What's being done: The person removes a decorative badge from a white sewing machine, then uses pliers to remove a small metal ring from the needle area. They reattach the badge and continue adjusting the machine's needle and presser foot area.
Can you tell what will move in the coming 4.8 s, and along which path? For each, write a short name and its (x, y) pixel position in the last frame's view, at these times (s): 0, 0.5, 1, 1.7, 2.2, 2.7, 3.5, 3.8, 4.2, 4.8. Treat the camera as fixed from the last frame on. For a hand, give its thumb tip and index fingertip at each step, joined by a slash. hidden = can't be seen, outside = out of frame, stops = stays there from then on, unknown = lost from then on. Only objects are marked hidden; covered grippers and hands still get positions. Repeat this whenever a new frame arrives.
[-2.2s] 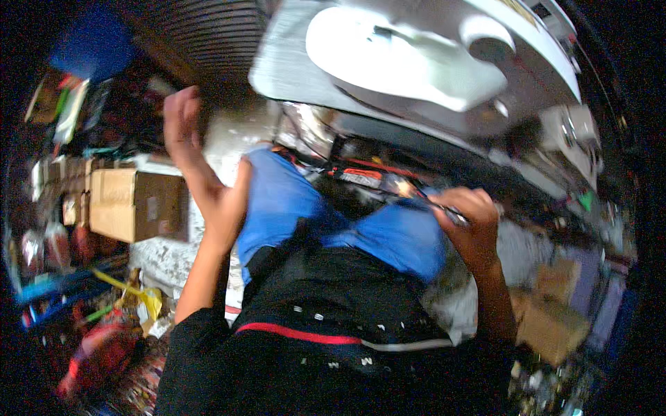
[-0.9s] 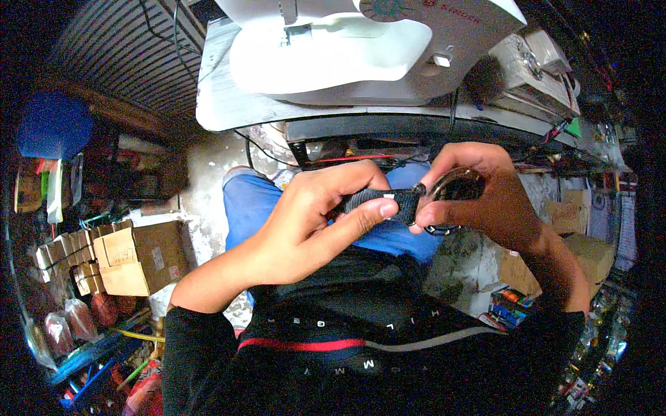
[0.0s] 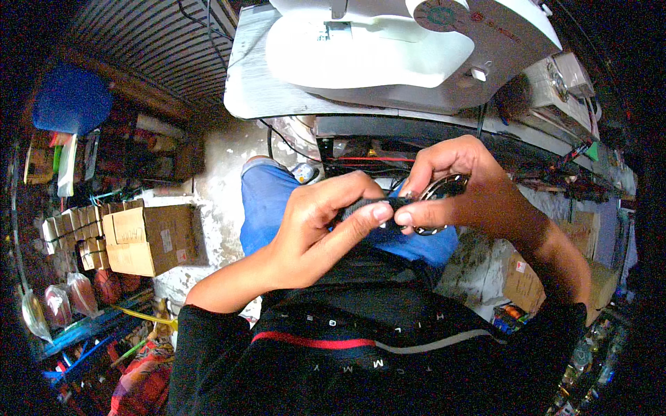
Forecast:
round medal with black lanyard: (437, 200) (428, 189) (393, 109) (367, 57) (372, 56) (375, 51) stops
left hand: (383, 213)/(376, 215) (372, 192)/(368, 200) (335, 109)/(326, 122) (322, 51)/(315, 33) (318, 63)/(315, 50) (320, 59)/(317, 45) (326, 56)/(321, 43) (324, 58)/(319, 44) (317, 58)/(315, 41) (327, 52)/(305, 18)
right hand: (407, 228)/(412, 207) (404, 215)/(409, 178) (365, 131)/(359, 91) (358, 81)/(351, 51) (369, 84)/(357, 57) (374, 70)/(368, 47) (371, 7)/outside (372, 7)/outside (363, 7)/outside (350, 5)/outside

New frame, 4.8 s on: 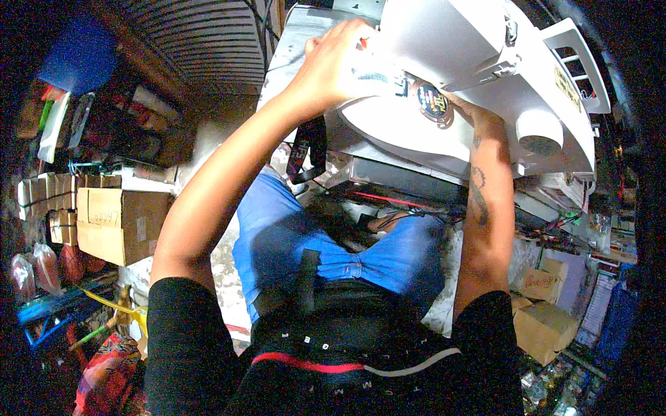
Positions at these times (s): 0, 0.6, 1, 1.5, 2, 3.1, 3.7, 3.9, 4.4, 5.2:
left hand: (387, 92)/(376, 47) (385, 88)/(378, 60) (386, 87)/(379, 43) (384, 86)/(382, 51) (385, 85)/(383, 56) (371, 101)/(383, 90) (370, 113)/(386, 96) (372, 119)/(391, 94) (371, 128)/(396, 98) (384, 130)/(395, 96)
right hand: (421, 49)/(430, 28) (414, 49)/(425, 27) (409, 49)/(421, 26) (418, 55)/(433, 31) (427, 76)/(443, 50) (422, 68)/(438, 37) unknown

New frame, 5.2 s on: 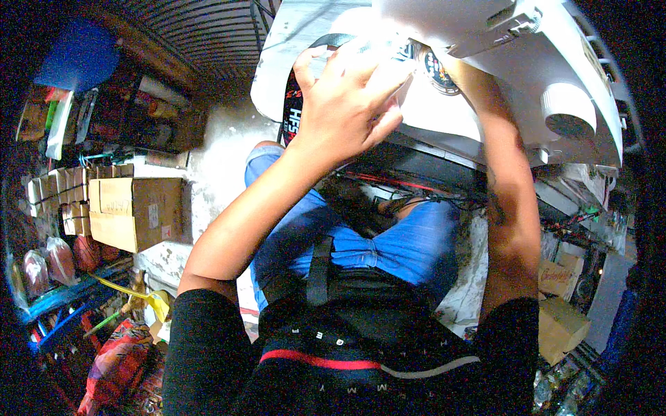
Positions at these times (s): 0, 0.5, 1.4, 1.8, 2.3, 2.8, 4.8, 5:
round medal with black lanyard: (440, 72) (441, 72) (440, 69) (431, 67) (405, 62) (293, 109) (306, 42) (300, 48)
left hand: (397, 110)/(408, 73) (403, 107)/(411, 73) (387, 104)/(389, 62) (340, 66)/(354, 34) (344, 40)/(344, 35) (333, 26)/(327, 34) (313, 42)/(339, 39) (276, 74)/(290, 67)

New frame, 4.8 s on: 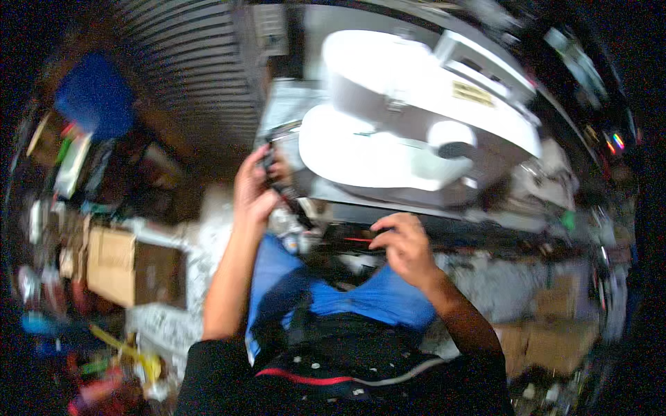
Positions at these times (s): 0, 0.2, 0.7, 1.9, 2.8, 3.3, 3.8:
round medal with black lanyard: (281, 135) (275, 139) (254, 156) (285, 92) (312, 96) (294, 110) (274, 126)
red and blue thread snips: hidden hidden hidden (390, 262) (478, 216) hidden hidden
left hand: (286, 134)/(303, 131) (262, 159)/(272, 154) (258, 174)/(262, 156) (290, 93)/(291, 100) (308, 91)/(305, 84) (358, 128)/(334, 84) (395, 42)/(382, 33)
right hand: (395, 242)/(381, 243) (446, 236)/(439, 234) (471, 201)/(479, 183) (398, 251)/(391, 236) (488, 193)/(496, 184) (507, 201)/(519, 191) (465, 204)/(478, 194)

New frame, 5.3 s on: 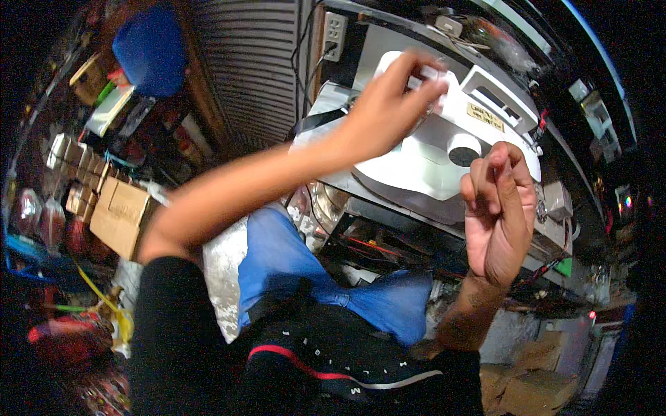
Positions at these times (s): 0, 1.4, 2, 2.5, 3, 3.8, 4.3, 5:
red and blue thread snips: hidden hidden hidden hidden hidden hidden (523, 254) (406, 212)
left hand: (450, 96)/(444, 89) (424, 188)/(434, 189) (393, 193)/(391, 182) (371, 144)/(362, 116) (395, 141)/(387, 110) (382, 145)/(377, 126) (367, 152)/(358, 136) (370, 139)/(369, 129)
right hand: (503, 161)/(483, 149) (530, 175)/(535, 159) (525, 185)/(533, 170) (533, 195)/(532, 183) (536, 200)/(539, 189) (484, 243)/(491, 237) (515, 262)/(524, 249) (403, 221)/(407, 195)

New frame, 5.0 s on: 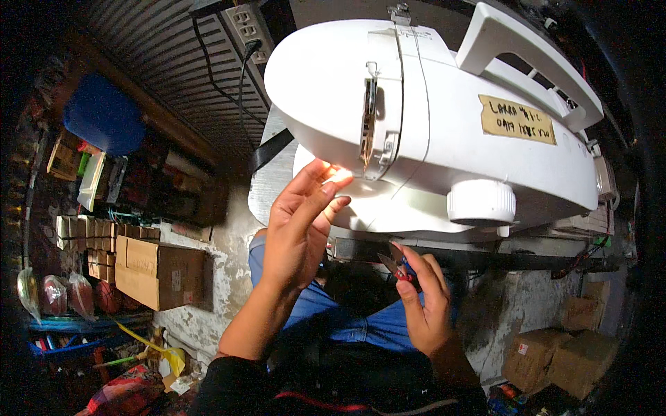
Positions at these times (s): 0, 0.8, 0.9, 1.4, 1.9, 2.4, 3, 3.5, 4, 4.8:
red and blue thread snips: (401, 269) (404, 265) (412, 263) (406, 271) (442, 253) (429, 243) (490, 218) (448, 199) (413, 300) (424, 219)
left hand: (325, 184)/(325, 162) (321, 170)/(333, 171) (322, 177)/(322, 172) (290, 182)/(259, 133) (340, 100)/(358, 65) (365, 75)/(370, 65) (323, 64)/(316, 41) (318, 133)/(340, 99) (359, 256)/(385, 237) (346, 240)/(293, 220)
right hand: (399, 281)/(400, 245) (395, 281)/(397, 246) (393, 281)/(400, 242) (419, 299)/(393, 238) (430, 303)/(464, 225) (411, 303)/(465, 244) (509, 277)/(546, 215) (432, 252)/(489, 214) (379, 317)/(393, 292) (428, 281)/(428, 265)

